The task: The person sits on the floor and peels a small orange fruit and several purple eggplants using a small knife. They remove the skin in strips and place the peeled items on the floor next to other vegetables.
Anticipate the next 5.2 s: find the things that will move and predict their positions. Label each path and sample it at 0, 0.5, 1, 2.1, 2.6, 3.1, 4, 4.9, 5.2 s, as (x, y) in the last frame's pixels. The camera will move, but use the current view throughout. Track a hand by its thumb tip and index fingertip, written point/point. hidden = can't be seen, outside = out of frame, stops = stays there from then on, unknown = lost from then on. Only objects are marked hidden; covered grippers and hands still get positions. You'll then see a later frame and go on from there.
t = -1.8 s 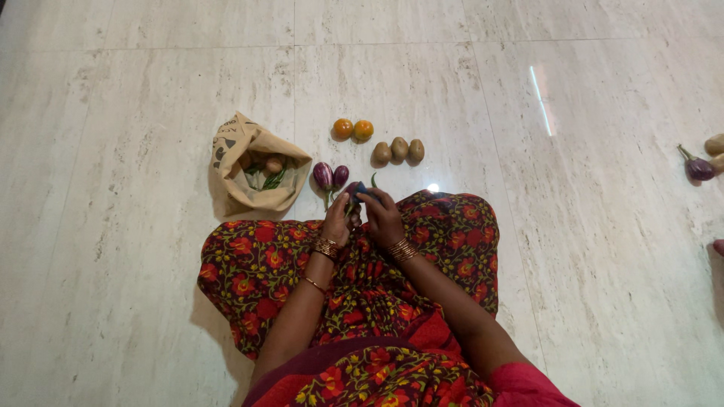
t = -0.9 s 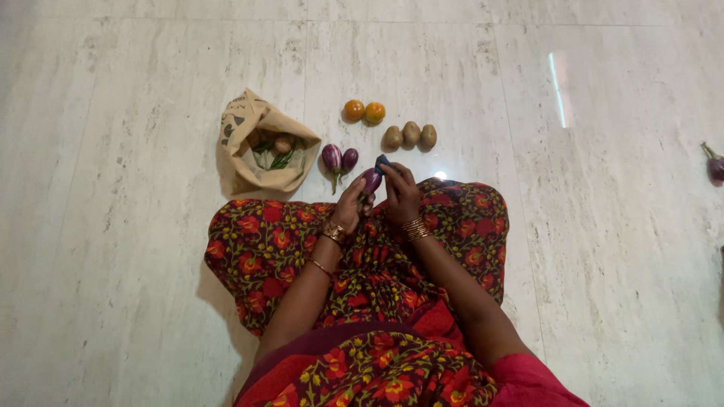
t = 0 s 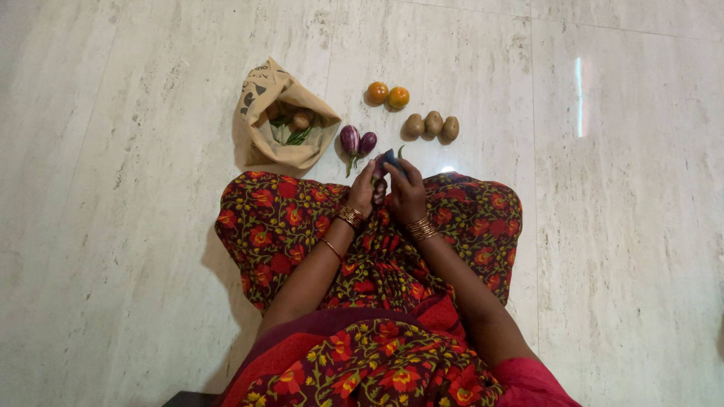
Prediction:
small purple eggplant: (380, 167) (379, 170) (364, 163) (380, 176) (363, 166) (379, 174) (376, 174) (363, 165) (371, 172)
small blue peeling tool: (390, 158) (394, 159) (365, 175) (393, 161) (367, 175) (393, 161) (386, 168) (368, 175) (384, 166)
left hand: (370, 160)/(385, 166) (366, 162)/(378, 182) (349, 158)/(367, 167) (367, 166)/(379, 184) (348, 161)/(365, 169) (369, 162)/(382, 177) (365, 163)/(380, 177) (347, 162)/(365, 167) (360, 162)/(376, 173)
right hand: (393, 177)/(388, 164) (400, 174)/(395, 161) (373, 198)/(364, 181) (400, 175)/(397, 161) (376, 194)/(367, 181) (398, 179)/(394, 164) (391, 186)/(387, 171) (375, 194)/(367, 180) (392, 184)/(385, 170)

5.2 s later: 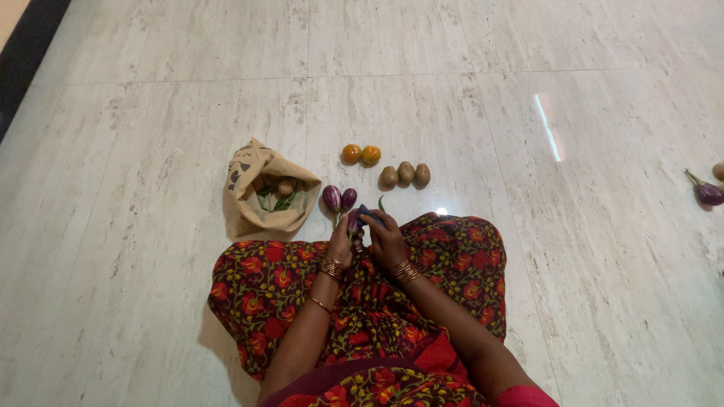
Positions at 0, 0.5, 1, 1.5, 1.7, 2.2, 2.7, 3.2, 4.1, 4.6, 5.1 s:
small blue peeling tool: (363, 213) (351, 222) (370, 209) (362, 213) (374, 206) (355, 221) (366, 210) (373, 206) (372, 206) (352, 219) (356, 213)
left hand: (343, 213)/(359, 221) (335, 213)/(352, 219) (353, 216)/(365, 228) (347, 213)/(359, 227) (356, 217)/(368, 228) (343, 216)/(356, 217) (354, 216)/(366, 214) (357, 218)/(371, 220) (354, 218)/(368, 214) (341, 215)/(356, 219) (346, 214)/(361, 221)
right hand: (372, 227)/(364, 215) (358, 239)/(349, 228) (377, 222)/(371, 211) (373, 227)/(364, 217) (381, 219)/(376, 207) (362, 237)/(356, 227) (375, 226)/(366, 214) (380, 222)/(373, 209) (380, 219)/(374, 208) (361, 239)/(353, 225) (366, 232)/(357, 220)

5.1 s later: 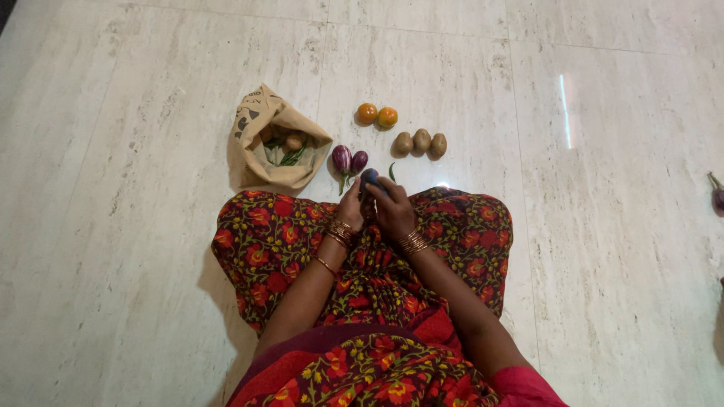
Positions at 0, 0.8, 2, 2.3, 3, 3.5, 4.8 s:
small purple eggplant: (368, 180) (368, 188) (363, 187) (378, 190) (371, 188) (366, 178) (365, 185)
small blue peeling tool: (370, 176) (371, 177) (370, 181) (386, 175) (380, 175) (362, 187) (365, 176)
right hand: (378, 197)/(370, 184) (380, 198)/(373, 183) (379, 201)/(370, 188) (392, 188)/(388, 175) (387, 187)/(384, 172) (368, 206)/(362, 191) (373, 192)/(367, 181)

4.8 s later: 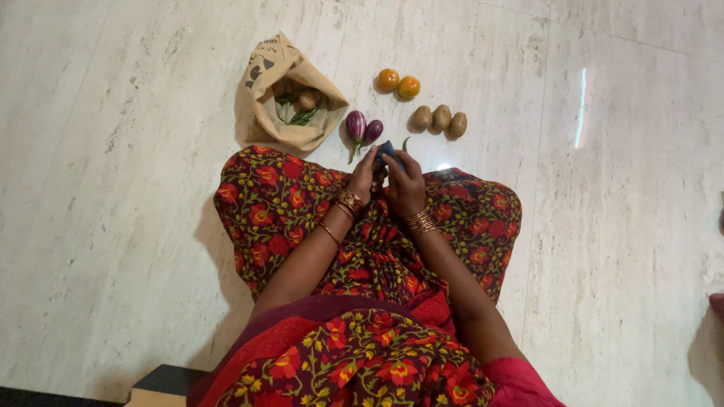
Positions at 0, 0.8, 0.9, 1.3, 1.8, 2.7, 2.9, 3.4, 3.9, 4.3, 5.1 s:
small purple eggplant: (380, 159) (374, 155) (369, 152) (385, 166) (369, 152) (376, 148) (388, 157) (388, 146) (403, 161) (384, 149) (386, 148)
small blue peeling tool: (386, 150) (384, 154) (373, 163) (399, 152) (373, 163) (382, 156) (408, 149) (386, 160) (417, 149) (387, 159) (392, 156)
left hand: (372, 146)/(386, 150) (362, 147)/(378, 158) (354, 148)/(371, 153) (373, 155)/(387, 169) (354, 146)/(371, 159) (362, 145)/(376, 156) (378, 151)/(386, 165) (375, 144)/(385, 154) (392, 156)/(402, 162) (372, 150)/(384, 156) (375, 148)/(384, 149)
right hand: (391, 169)/(387, 156) (388, 174)/(383, 159) (377, 183)/(371, 168) (404, 166)/(402, 151) (376, 186)/(372, 169) (389, 178)/(382, 164) (412, 165)/(410, 152) (390, 181)/(386, 168) (423, 159)/(423, 146) (389, 186)/(386, 167) (391, 184)/(390, 163)

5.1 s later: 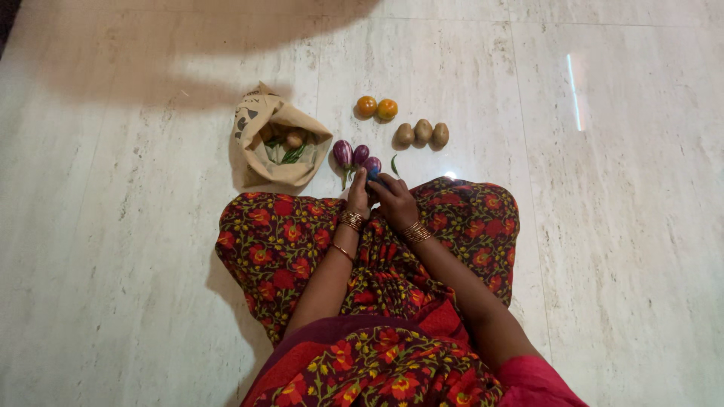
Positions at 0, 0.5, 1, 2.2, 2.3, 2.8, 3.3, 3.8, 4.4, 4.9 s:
small purple eggplant: (372, 166) (385, 175) (379, 172) (379, 174) (371, 173) (387, 180) (368, 169) (389, 181) (377, 177) (366, 170)
small blue peeling tool: (373, 174) (392, 163) (387, 164) (385, 166) (377, 171) (394, 163) (368, 179) (395, 164) (381, 170) (368, 178)
left hand: (362, 168)/(371, 167) (373, 173)/(385, 170) (368, 170)/(380, 183) (371, 173)/(383, 175) (363, 170)/(377, 173) (376, 173)/(385, 189) (356, 170)/(367, 173) (379, 174)/(393, 175) (366, 171)/(382, 177) (354, 169)/(371, 172)
right hand: (379, 201)/(372, 181) (397, 180)/(392, 168) (394, 183)/(387, 169) (393, 181)/(388, 169) (384, 192)/(378, 176) (400, 176)/(396, 164) (374, 198)/(367, 187) (402, 175)/(398, 164) (388, 186)/(381, 173) (378, 196)/(369, 184)

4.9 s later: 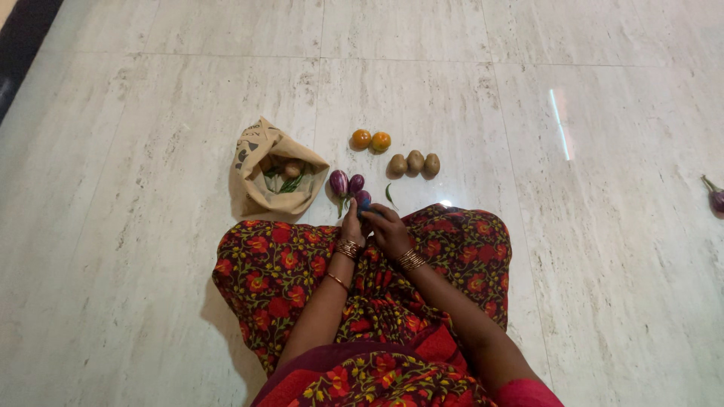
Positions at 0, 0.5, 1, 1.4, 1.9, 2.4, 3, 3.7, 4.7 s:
small purple eggplant: (362, 199) (383, 208) (357, 198) (382, 208) (365, 197) (370, 206) (385, 207) stops
small blue peeling tool: (364, 206) (390, 194) (359, 208) (389, 195) (366, 204) (372, 198) (391, 192) stops
left hand: (351, 199)/(367, 202) (372, 202)/(385, 211) (347, 197)/(363, 202) (373, 202)/(384, 211) (352, 197)/(368, 203) (360, 197)/(374, 205) (373, 201)/(387, 209) (368, 201)/(381, 200) (375, 202)/(386, 206)
right hand: (374, 223)/(365, 212) (397, 203)/(393, 194) (366, 226)/(359, 216) (397, 204)/(392, 193) (372, 223)/(365, 211) (383, 214)/(375, 203) (399, 202)/(394, 191) stops

